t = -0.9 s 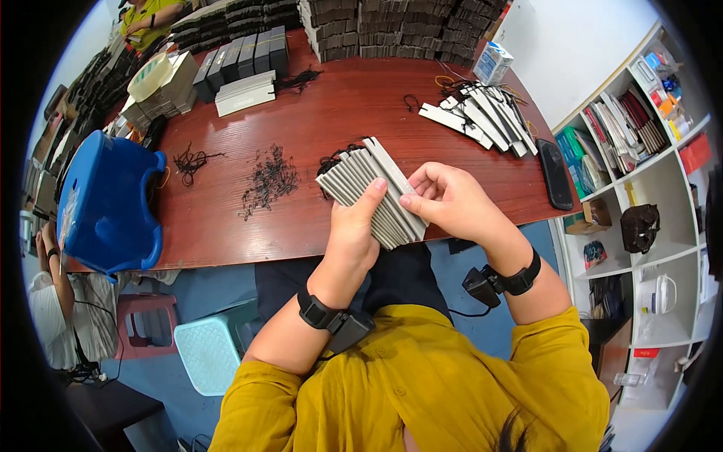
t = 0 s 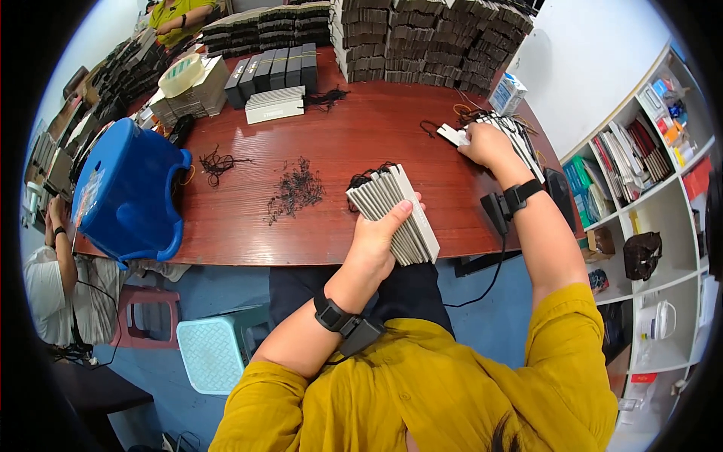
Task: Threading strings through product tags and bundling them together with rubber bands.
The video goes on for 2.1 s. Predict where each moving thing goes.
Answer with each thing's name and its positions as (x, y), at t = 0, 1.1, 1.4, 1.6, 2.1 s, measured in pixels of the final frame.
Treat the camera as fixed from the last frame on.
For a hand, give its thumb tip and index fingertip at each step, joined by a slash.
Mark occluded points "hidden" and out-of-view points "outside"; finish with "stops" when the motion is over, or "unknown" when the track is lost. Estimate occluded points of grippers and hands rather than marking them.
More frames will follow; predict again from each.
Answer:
stack of white tags with black strings: (394, 211) (401, 196) (401, 196) (405, 200) (411, 198)
left hand: (409, 203)/(405, 188) (424, 217)/(419, 192) (424, 220)/(418, 192) (430, 227)/(423, 199) (423, 225)/(422, 186)
right hand: (464, 148)/(473, 139) (411, 231)/(404, 206) (401, 236)/(398, 212) (398, 237)/(398, 215) (402, 232)/(399, 200)

